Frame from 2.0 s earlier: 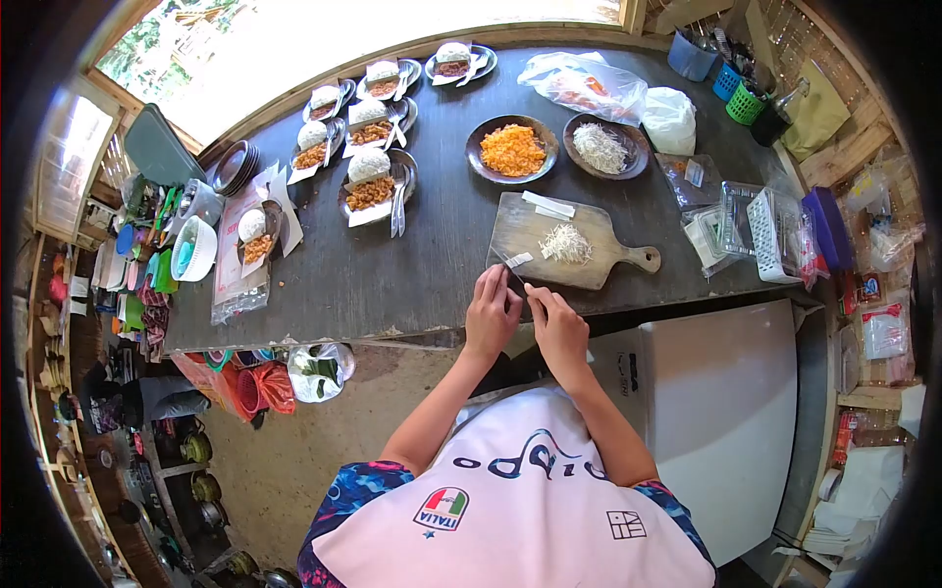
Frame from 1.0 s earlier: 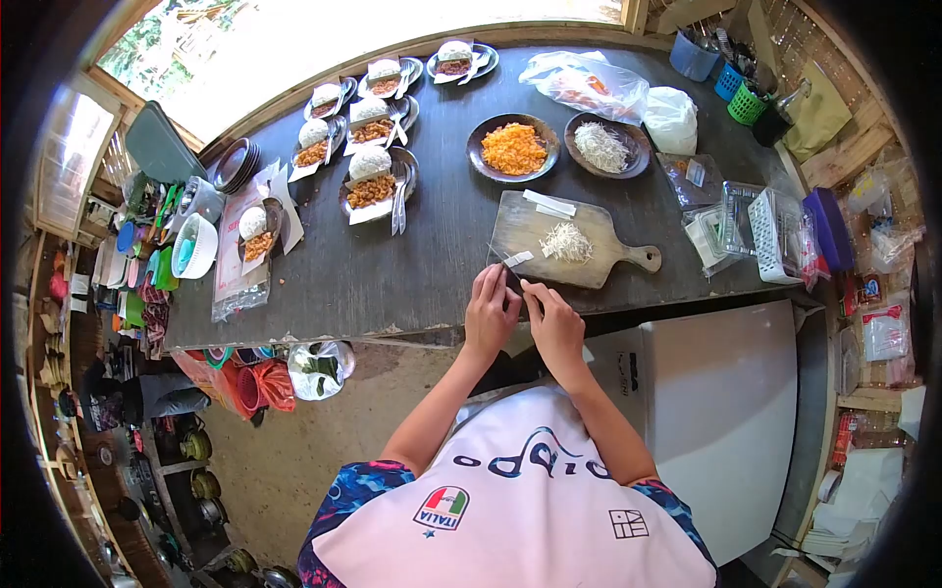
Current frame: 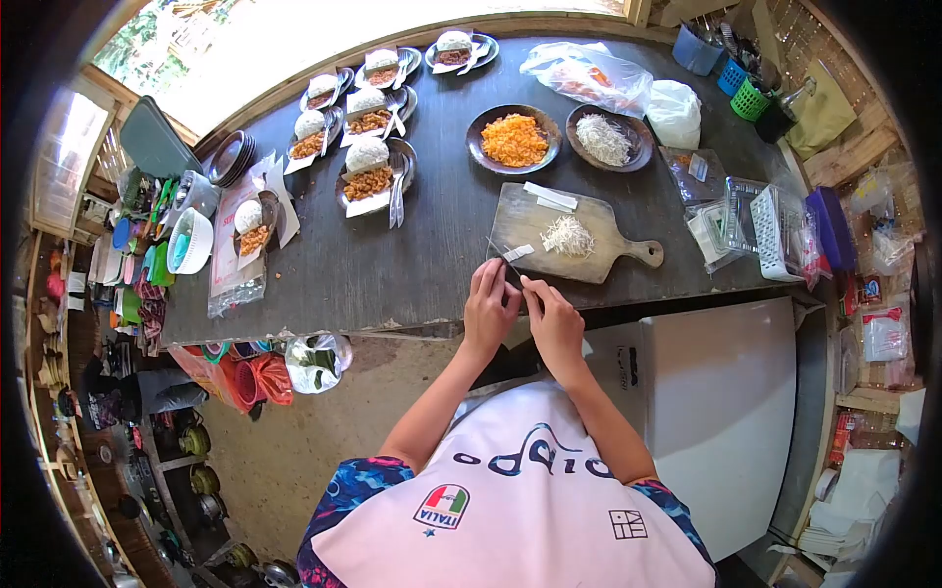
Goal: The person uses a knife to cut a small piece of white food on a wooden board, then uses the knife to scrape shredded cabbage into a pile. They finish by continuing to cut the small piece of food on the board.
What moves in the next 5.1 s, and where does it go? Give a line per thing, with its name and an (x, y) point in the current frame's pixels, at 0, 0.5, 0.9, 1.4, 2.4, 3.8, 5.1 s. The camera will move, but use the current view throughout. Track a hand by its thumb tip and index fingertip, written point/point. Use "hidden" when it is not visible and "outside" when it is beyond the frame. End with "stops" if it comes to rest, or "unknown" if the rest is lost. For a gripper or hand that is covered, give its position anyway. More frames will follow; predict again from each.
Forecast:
small kitchen knife: (520, 275) (518, 274) (520, 277) (550, 260) (569, 266) (559, 272) (556, 270)
white vegetable strip: (555, 204) (555, 204) (555, 204) (555, 204) (557, 205) (531, 242) (521, 246)
left hand: (508, 287)/(501, 266) (506, 285)/(500, 265) (506, 285)/(502, 266) (511, 248)/(511, 232) (546, 201)/(551, 186) (520, 270)/(535, 243) (528, 280)/(534, 244)
right hand: (526, 292)/(526, 282) (525, 291)/(524, 279) (528, 296)/(527, 285) (556, 285)/(557, 270) (576, 289)/(578, 269) (566, 305)/(564, 278) (565, 313)/(561, 279)

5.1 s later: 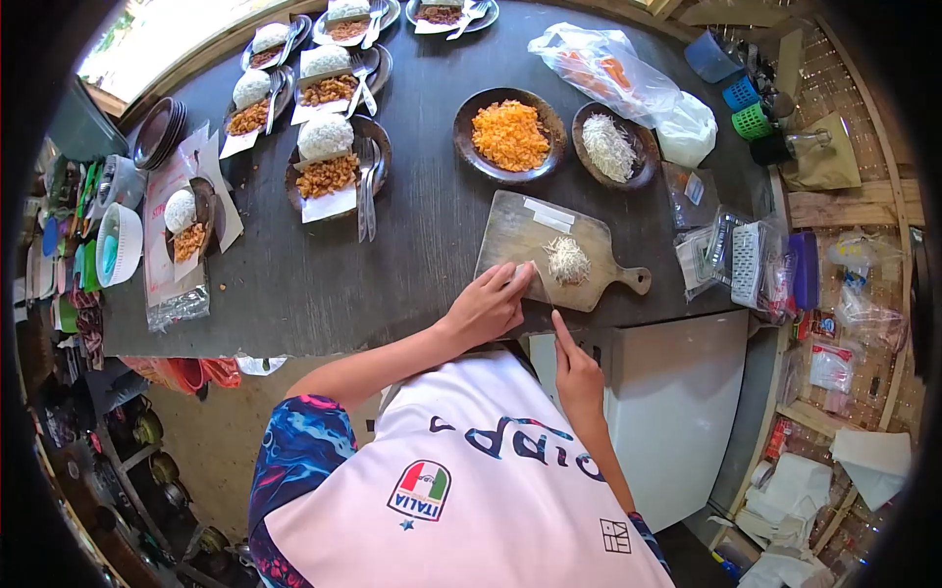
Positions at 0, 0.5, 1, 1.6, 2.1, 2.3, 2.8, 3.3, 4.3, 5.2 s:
small kitchen knife: (551, 301) (543, 286) (555, 292) (542, 287) (547, 299) (539, 282) (544, 297) (545, 297) (537, 281) (541, 296)
right hand: (557, 347)/(557, 314) (548, 331)/(548, 297) (554, 332)/(558, 299) (545, 328)/(546, 294) (550, 338)/(551, 305) (542, 321)/(543, 288) (545, 335)/(547, 301) (549, 338)/(549, 304) (541, 323)/(541, 289) (544, 335)/(546, 302)

